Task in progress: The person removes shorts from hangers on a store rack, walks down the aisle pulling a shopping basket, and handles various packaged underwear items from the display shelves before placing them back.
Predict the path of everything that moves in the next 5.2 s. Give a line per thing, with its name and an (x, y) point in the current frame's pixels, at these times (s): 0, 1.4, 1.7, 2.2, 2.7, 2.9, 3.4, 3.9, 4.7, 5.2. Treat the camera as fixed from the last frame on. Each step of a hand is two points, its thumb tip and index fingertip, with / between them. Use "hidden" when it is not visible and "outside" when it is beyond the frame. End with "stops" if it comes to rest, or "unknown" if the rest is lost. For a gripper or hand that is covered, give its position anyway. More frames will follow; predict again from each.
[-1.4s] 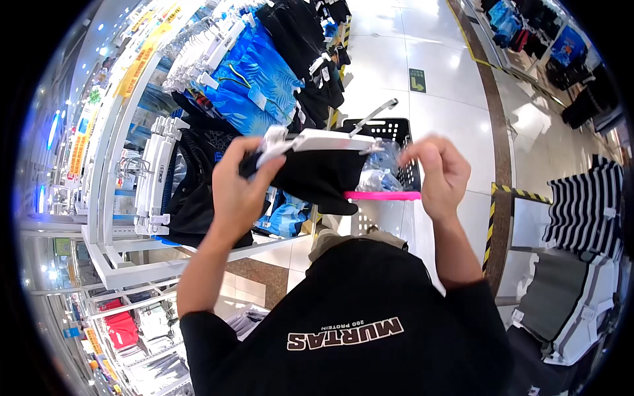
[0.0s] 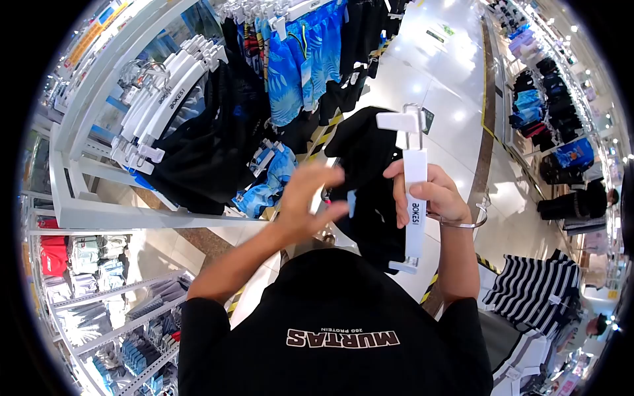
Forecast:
black swim trunks on white hanger: (371, 183) (353, 210) (352, 217) (358, 196) (323, 142) (333, 149) (385, 166) (388, 143) (273, 123) (230, 173)
left hand: (344, 206)/(341, 178) (384, 150)/(375, 148) (391, 118)/(382, 132) (394, 151)/(381, 137) (303, 54)/(294, 52) (277, 69)/(278, 66) (322, 152)/(337, 135) (326, 127)/(321, 120) (297, 151)/(266, 131) (203, 158)/(209, 131)
right hand: (415, 187)/(387, 175) (412, 179)/(396, 162) (413, 169)/(396, 157) (409, 145)/(402, 161) (407, 162)/(397, 158) (426, 149)/(420, 153) (435, 139)/(446, 144) (467, 124)/(469, 137) (280, 203)/(283, 166) (197, 113)/(196, 80)

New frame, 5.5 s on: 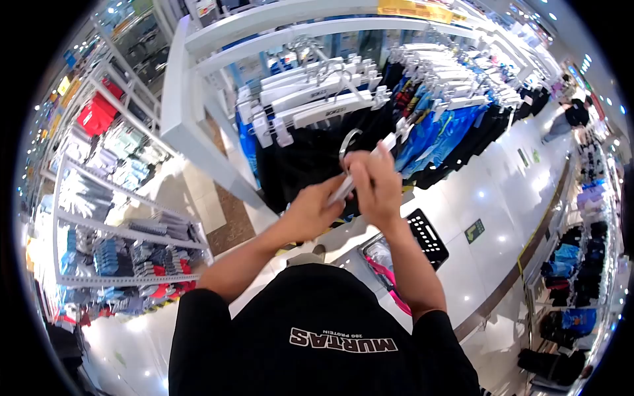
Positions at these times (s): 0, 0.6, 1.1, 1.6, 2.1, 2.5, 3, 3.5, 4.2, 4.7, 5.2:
black swim trunks on white hanger: (352, 193) (407, 197) (403, 208) (338, 168) (342, 160) stops
blue leaf-print shorts on white hanger: (446, 134) (446, 134) (446, 134) (446, 134) (446, 134) (446, 134) (446, 134) (446, 134) (446, 138) (482, 164) (467, 190)
black shopping basket with pink handle: (414, 247) (414, 247) (414, 247) (414, 247) (414, 247) (418, 219) (462, 211) (494, 214) (489, 201) (497, 180) (497, 180)
left hand: (342, 204)/(351, 180) (372, 168)/(374, 148) (362, 180)/(354, 165) (290, 171)/(264, 148) (348, 215)/(352, 209) (372, 218)/(376, 214) (410, 207)/(409, 205) (443, 145)/(433, 130) (443, 120)/(437, 115) (473, 136)/(470, 134) (472, 152)/(468, 155)
right hand: (347, 168)/(349, 164) (464, 155)/(459, 156) (450, 146)/(446, 150) (354, 94)/(352, 94) (383, 210)/(390, 205) (392, 261)/(400, 266) (426, 223)/(433, 229) (473, 216)/(475, 223) (492, 211)/(495, 215) (534, 189)/(531, 187) (493, 179)/(495, 179)

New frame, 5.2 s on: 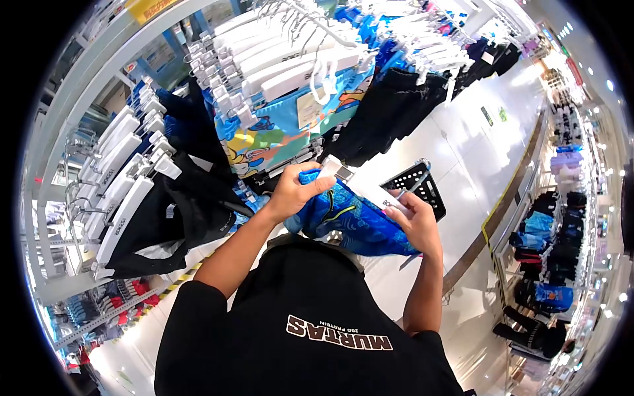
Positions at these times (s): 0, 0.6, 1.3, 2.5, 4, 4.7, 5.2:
blue leaf-print shorts on white hanger: (352, 220) (352, 204) (384, 202) (484, 219) (443, 211) (316, 163) (290, 140)
left hand: (332, 181)/(332, 182) (318, 159)/(307, 136) (384, 226)/(386, 219) (389, 183)/(399, 177) (350, 204)/(346, 196) (261, 159)/(245, 138) (226, 153)/(221, 146)
right hand: (388, 209)/(396, 205) (394, 225)/(392, 213) (413, 244)/(415, 232) (538, 291)/(538, 275) (489, 248)/(492, 232) (375, 114)/(377, 96) (334, 95)/(341, 71)

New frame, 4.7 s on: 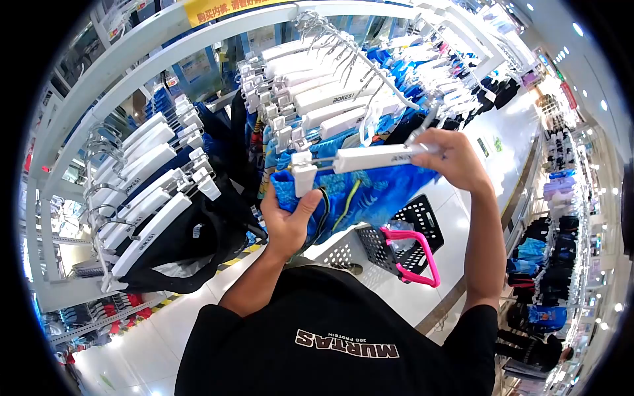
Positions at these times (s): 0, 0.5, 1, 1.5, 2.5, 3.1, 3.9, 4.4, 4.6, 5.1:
blue leaf-print shorts on white hanger: (352, 198) (324, 174) (333, 176) stops
black elastic-waist shorts on white hanger: (441, 121) (441, 121) (441, 121) (441, 121) (441, 121) (450, 150) (476, 205) (466, 214) (471, 208) (473, 220)
black shopping basket with pink handle: (404, 238) (404, 238) (417, 228) (433, 223) (472, 203) (473, 200) (507, 206) stops
left hand: (316, 193)/(300, 171) (270, 181)/(263, 173) (320, 235)/(318, 213) (409, 211)/(413, 206) (451, 125)/(452, 109) (460, 119)/(458, 113) (480, 213)/(484, 211) (478, 234)/(475, 225) (482, 227)/(477, 223) (477, 223)/(475, 225)
right hand: (414, 162)/(415, 145) (377, 139)/(386, 119) (423, 255)/(429, 255) (439, 245)/(444, 248) (473, 208)/(479, 208) (475, 205)/(480, 204) (483, 219)/(478, 209) (481, 231)/(477, 226) (486, 232)/(483, 228) (482, 235)/(483, 232)

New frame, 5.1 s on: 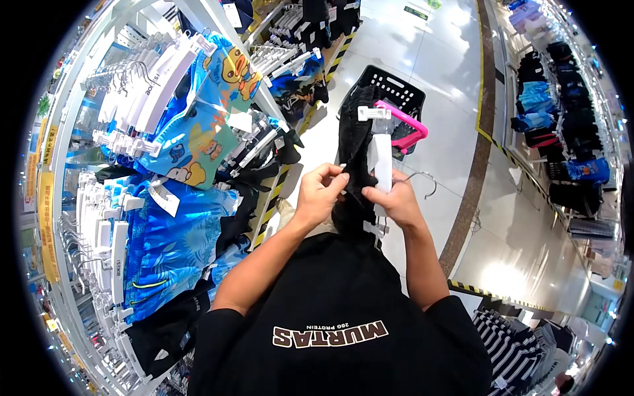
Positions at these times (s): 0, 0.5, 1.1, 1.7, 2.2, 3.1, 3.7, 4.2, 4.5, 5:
black elastic-waist shorts on white hanger: (357, 158) (345, 143) (476, 155) (421, 157) (379, 135) (377, 155) (372, 142) (373, 153) (377, 154) (371, 153)
left hand: (346, 175)/(347, 177) (350, 164)/(363, 168) (347, 143)/(351, 148) (310, 135)/(328, 133) (392, 207)/(390, 178) (342, 164)/(344, 163) (375, 176)/(368, 166) (318, 159)/(326, 161) (280, 163)/(293, 157) (262, 160)/(264, 161)
right hand: (364, 190)/(371, 179) (358, 186)/(367, 159) (505, 201)/(508, 163) (492, 189)/(492, 159) (406, 156)/(398, 143) (392, 162)/(387, 151) (376, 192)/(382, 165) (392, 166)/(390, 157) (409, 164)/(408, 150) (419, 155)/(409, 157)

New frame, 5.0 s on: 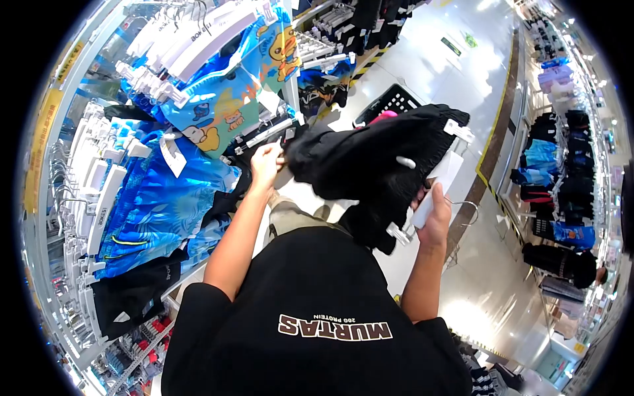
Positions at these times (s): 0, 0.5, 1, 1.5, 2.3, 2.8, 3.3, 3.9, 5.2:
black elastic-waist shorts on white hanger: (381, 168) (348, 160) (249, 114) (247, 113) (241, 102) stops
black shopping basket with pink handle: (388, 107) (388, 107) (388, 107) (388, 107) (404, 132) (416, 124) (426, 110) (434, 83) (458, 53)
left hand: (279, 146)/(280, 147) (345, 227)/(331, 176) (201, 142)/(193, 130) (174, 128)/(170, 120) (227, 161)/(222, 162) (237, 194)/(231, 195) (285, 206)/(280, 206) (330, 139)/(327, 140) outside
right hand: (437, 184)/(426, 183) (360, 123)/(346, 115) (205, 65)/(215, 61) (207, 46)/(216, 51) (412, 136)/(419, 132) (426, 116)/(432, 115) (435, 103)/(441, 104) (446, 89)/(451, 91) (470, 64)/(474, 66)

